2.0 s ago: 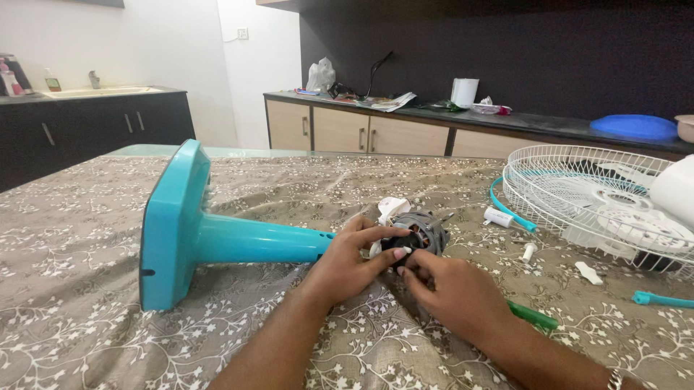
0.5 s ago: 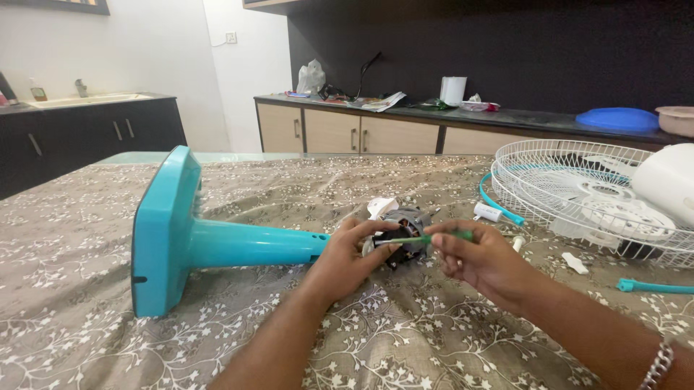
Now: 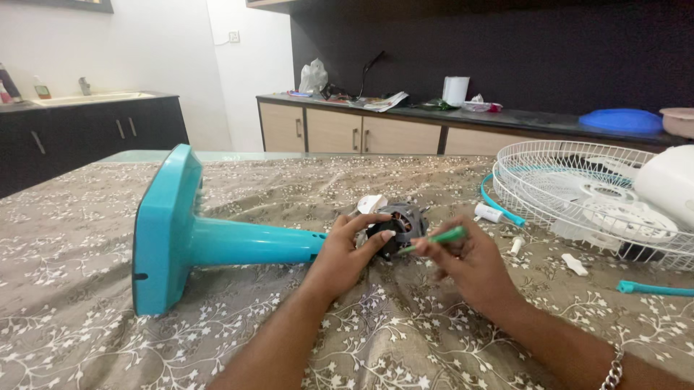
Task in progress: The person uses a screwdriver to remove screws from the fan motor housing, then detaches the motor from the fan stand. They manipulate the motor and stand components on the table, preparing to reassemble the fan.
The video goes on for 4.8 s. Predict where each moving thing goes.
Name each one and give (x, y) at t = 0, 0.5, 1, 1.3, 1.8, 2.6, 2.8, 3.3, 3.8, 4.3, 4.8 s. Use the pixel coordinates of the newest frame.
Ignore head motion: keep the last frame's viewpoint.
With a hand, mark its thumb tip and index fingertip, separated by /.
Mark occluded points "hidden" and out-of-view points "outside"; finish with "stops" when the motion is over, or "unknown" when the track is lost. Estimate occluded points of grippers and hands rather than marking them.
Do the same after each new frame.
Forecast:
green screwdriver: (433, 241) (430, 263) (430, 261) (428, 261) (427, 263) (411, 274) (421, 267) (419, 271) (420, 272) (423, 276) (407, 274)
right hand: (428, 246)/(432, 242) (422, 266)/(438, 264) (420, 265)/(436, 262) (419, 265)/(435, 262) (419, 266)/(436, 264) (414, 285)/(418, 271) (411, 275)/(415, 265) (410, 280)/(410, 263) (408, 276)/(419, 268) (413, 278)/(425, 273) (410, 274)/(423, 283)

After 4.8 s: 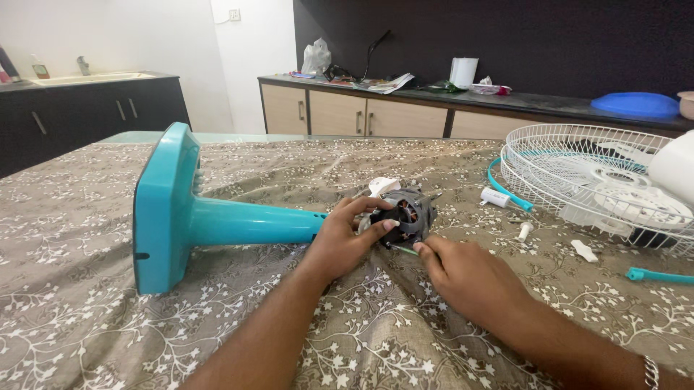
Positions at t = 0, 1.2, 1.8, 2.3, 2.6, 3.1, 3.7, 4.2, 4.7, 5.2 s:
green screwdriver: (412, 252) (404, 256) (421, 265) (404, 256) (423, 262) (408, 253) (419, 252) (407, 253) (432, 267) (438, 276)
right hand: (415, 254)/(427, 263) (400, 257)/(405, 268) (406, 251)/(403, 267) (406, 256)/(415, 259) (403, 246)/(402, 269) (405, 259)/(409, 258) (407, 252)/(408, 263) (411, 257)/(414, 256) (405, 250)/(403, 265) (401, 252)/(404, 257)

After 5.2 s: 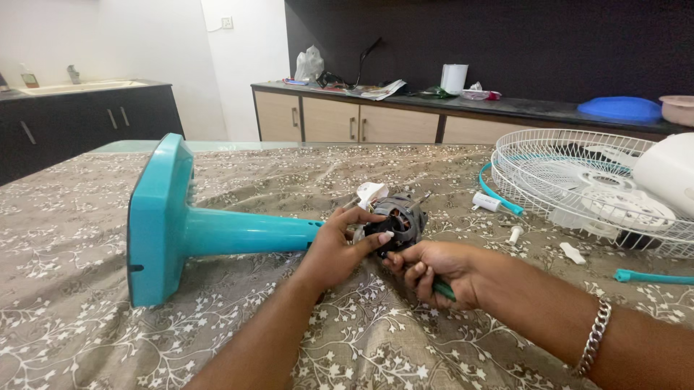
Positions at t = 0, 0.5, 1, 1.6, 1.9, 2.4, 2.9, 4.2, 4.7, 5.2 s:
green screwdriver: (429, 281) (437, 274) (421, 263) (418, 262) (414, 260) (411, 256) hidden (473, 267) hidden hidden
white plastic knob pin: (515, 234) (515, 234) (515, 234) (515, 234) (515, 234) (515, 234) (515, 234) (460, 198) (425, 226) (424, 231)
left hand: (385, 241)/(378, 223) (380, 229)/(378, 215) (381, 233)/(379, 216) (383, 235)/(379, 217) (383, 236)/(379, 217) (384, 234)/(379, 215) (391, 243)/(387, 211) (408, 247)/(392, 217) (413, 245)/(401, 212) (409, 244)/(410, 219)
right hand: (393, 257)/(396, 262) (407, 254)/(406, 256) (400, 263)/(396, 254) (398, 264)/(395, 251) (394, 259)/(394, 259) (398, 262)/(397, 259) (456, 250)/(452, 244) (472, 202)/(465, 207) (433, 219)/(425, 221) (421, 239)/(419, 226)

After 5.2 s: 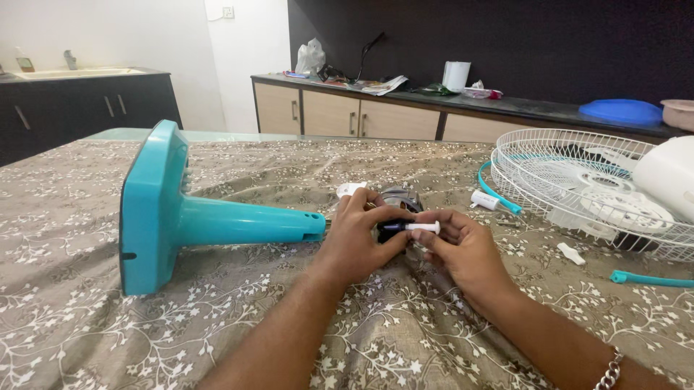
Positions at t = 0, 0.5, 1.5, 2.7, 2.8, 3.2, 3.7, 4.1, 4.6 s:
left hand: (407, 239)/(409, 214) (400, 236)/(400, 217) (368, 230)/(372, 207) (366, 229)/(368, 213) stops
right hand: (419, 234)/(417, 221) (437, 220)/(428, 229) (436, 224)/(434, 248) (430, 239)/(427, 227) (429, 241)/(426, 219) (428, 240)/(422, 227) (425, 246)/(423, 218) (430, 242)/(423, 219) (426, 239)/(418, 226)

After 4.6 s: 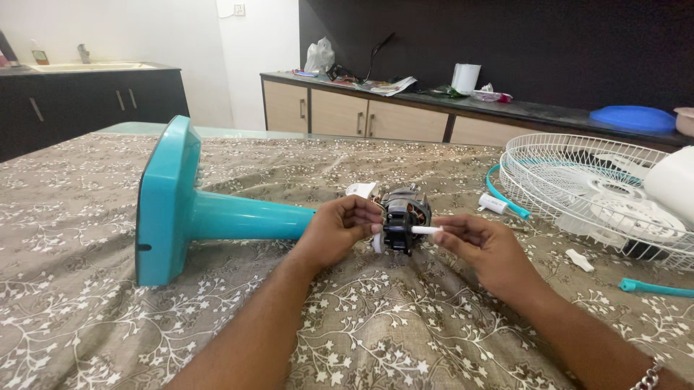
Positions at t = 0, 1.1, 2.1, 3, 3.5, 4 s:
left hand: (377, 229)/(378, 215) (378, 229)/(381, 215) (378, 229)/(381, 214) (378, 230)/(380, 215) (383, 259)/(383, 221) (382, 229)/(384, 222)

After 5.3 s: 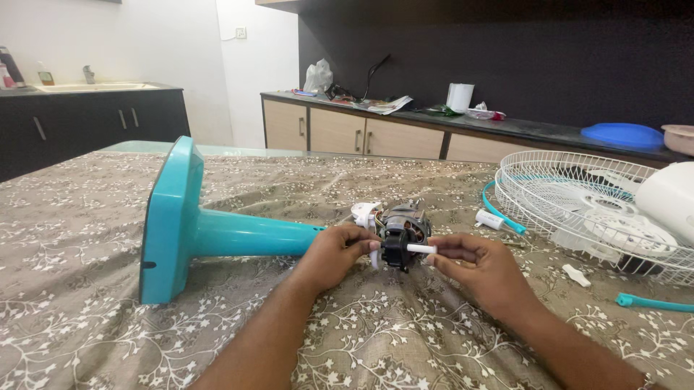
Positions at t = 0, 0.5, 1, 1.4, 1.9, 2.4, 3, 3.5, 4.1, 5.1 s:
fan motor assembly: (402, 238) (403, 234) (405, 235) (405, 235) (399, 237) (407, 241) (427, 236) (439, 261) (429, 261) (429, 261)
teal fan stand: (203, 229) (203, 229) (203, 229) (203, 229) (204, 227) (192, 224) (204, 219) (202, 212) (194, 215) (196, 216)
white plastic knob pin: (422, 249) (426, 242) (429, 245) (431, 243) (429, 245) (441, 269) (470, 257) (490, 275) (474, 265) (474, 265)
left hand: (377, 245)/(378, 242) (382, 243)/(378, 241) (384, 243)/(382, 241) (306, 209)/(308, 227) (292, 222)/(280, 240) (273, 209)/(257, 217) (281, 224)/(292, 223) (282, 212)/(284, 217) (275, 206)/(275, 205) (277, 225)/(279, 218)
right hand: (436, 262)/(431, 246) (441, 250)/(435, 244) (449, 237)/(439, 236) (451, 203)/(454, 211) (386, 213)/(405, 200) (396, 237)/(400, 210) (417, 226)/(412, 201) (424, 259)/(413, 228) (356, 215)/(360, 210) (341, 209)/(327, 196)

